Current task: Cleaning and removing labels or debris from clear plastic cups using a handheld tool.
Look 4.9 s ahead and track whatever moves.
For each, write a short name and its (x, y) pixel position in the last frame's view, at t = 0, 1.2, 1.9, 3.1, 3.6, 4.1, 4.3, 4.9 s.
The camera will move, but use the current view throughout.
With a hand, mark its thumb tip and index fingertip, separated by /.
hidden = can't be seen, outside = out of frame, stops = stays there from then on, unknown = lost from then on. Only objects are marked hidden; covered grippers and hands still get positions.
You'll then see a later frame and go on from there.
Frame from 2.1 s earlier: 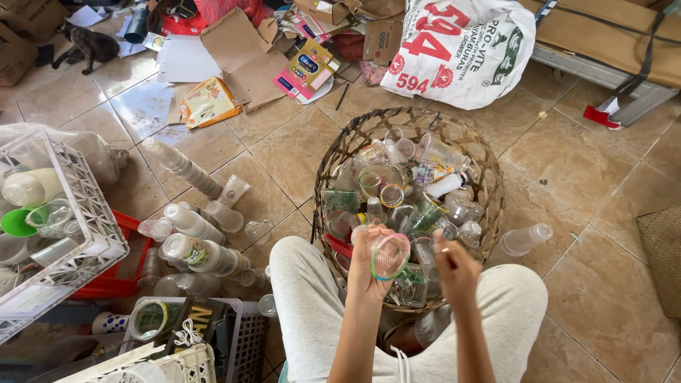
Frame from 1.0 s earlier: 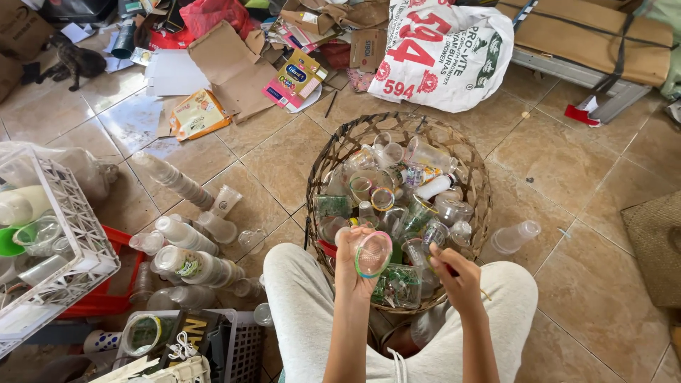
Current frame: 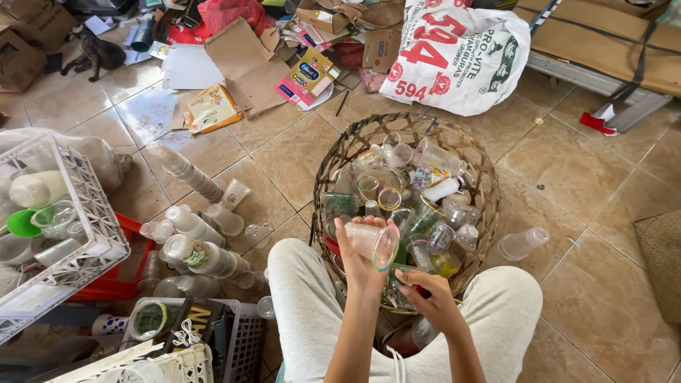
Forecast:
clear textured plastic cup: (372, 243) (369, 250) (387, 256) (387, 255) (409, 261) (400, 234) (397, 233) (389, 235)
small red-handled cutter: (417, 287) (417, 293) (431, 281) (426, 282) (455, 266) (452, 265) (448, 263) (445, 249)
left hand: (336, 221)/(354, 226) (333, 230)/(339, 225) (357, 231)/(357, 232) (365, 229)/(362, 234) (390, 231)/(387, 236) (373, 221)/(391, 210) (385, 228)/(386, 210) (374, 220)/(395, 217)
right hand: (400, 292)/(395, 276) (397, 295)/(392, 283) (412, 278)/(413, 271) (409, 284)/(405, 272) (440, 261)/(440, 247) (439, 263)/(441, 246) (427, 270)/(441, 236) (441, 253)/(439, 224)

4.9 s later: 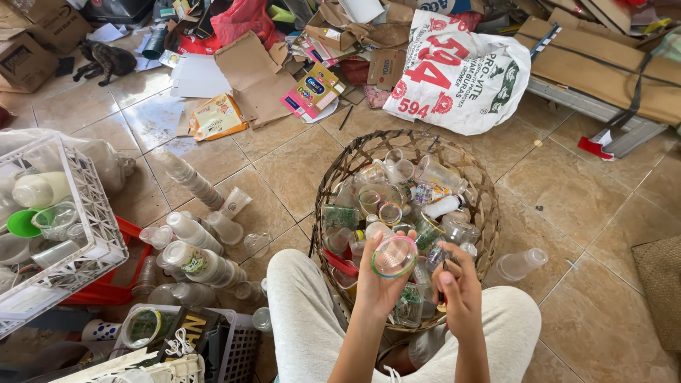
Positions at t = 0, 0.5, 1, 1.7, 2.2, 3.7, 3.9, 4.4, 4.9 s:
clear textured plastic cup: (390, 252) (403, 252) (411, 257) (404, 253) (402, 256) stops
small red-handled cutter: (447, 268) (436, 291) (446, 301) (431, 291) (438, 291) (436, 293) (441, 288) stops
left hand: (376, 237)/(397, 234) (410, 267)/(394, 229) (423, 281)/(403, 233) (415, 275)/(395, 232) (417, 280)/(399, 234) (410, 276)/(391, 232) (415, 277)/(408, 242) stops
right hand: (443, 272)/(441, 244) (420, 287)/(422, 275) (428, 300)/(431, 289) (415, 281)/(418, 272) (425, 279)/(423, 280) (416, 288)/(420, 278) (423, 278)/(425, 285) (423, 279)/(424, 278) (421, 287)/(424, 276)

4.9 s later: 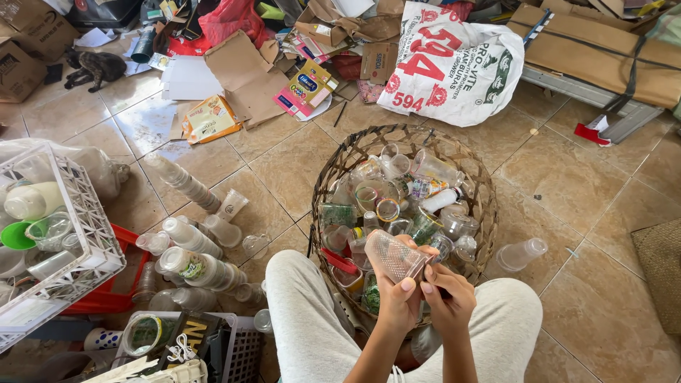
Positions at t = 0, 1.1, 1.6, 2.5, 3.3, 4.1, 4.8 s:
small red-handled cutter: (441, 288) (429, 290) (441, 277) (437, 273) (434, 287) (436, 286) (429, 282)
left hand: (413, 280)/(387, 233) (406, 270)/(389, 231) (413, 271)/(389, 232) (409, 266)/(394, 233) (411, 267)/(396, 234) (414, 272)/(393, 232) (416, 268)/(391, 230)
right hand: (420, 285)/(424, 274) (411, 287)/(412, 278) (426, 270)/(430, 258) (421, 263)/(422, 253) (412, 281)/(418, 279) (415, 280)/(418, 274) (412, 271)/(415, 262)

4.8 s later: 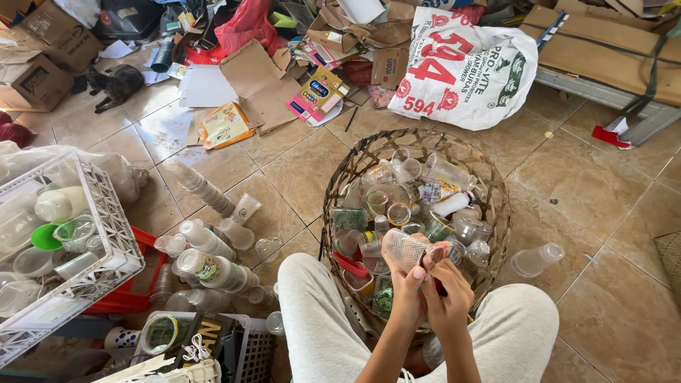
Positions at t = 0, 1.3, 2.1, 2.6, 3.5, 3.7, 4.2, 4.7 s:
small red-handled cutter: (437, 284) (447, 283) (461, 276) (457, 284) (451, 285) stops
left hand: (424, 270)/(399, 233) (426, 272)/(391, 223) (412, 265)/(382, 220) (403, 257)/(389, 222) (418, 268)/(387, 221) (418, 268)/(384, 220) (420, 269)/(389, 221) (424, 268)/(387, 223)
right hand: (419, 274)/(422, 265) (430, 282)/(436, 260) (446, 270)/(453, 249) (440, 283)/(447, 258) (433, 284)/(437, 260) (430, 283)/(437, 259) (433, 282)/(439, 259) (432, 281)/(443, 255)

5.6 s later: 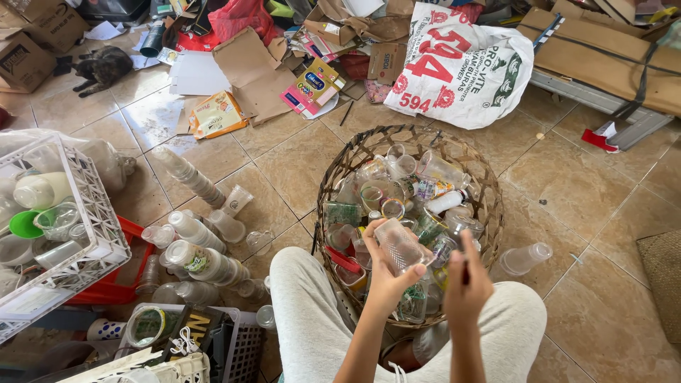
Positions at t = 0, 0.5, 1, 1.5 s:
small red-handled cutter: (465, 266) (452, 277) (460, 280) (459, 275)
left hand: (425, 269)/(382, 219) (421, 259)/(386, 219) (431, 265)/(396, 221) (429, 264)/(394, 221)
right hand: (455, 253)/(466, 234) (436, 275)/(446, 250) (445, 276)/(452, 255) (444, 271)/(450, 248)

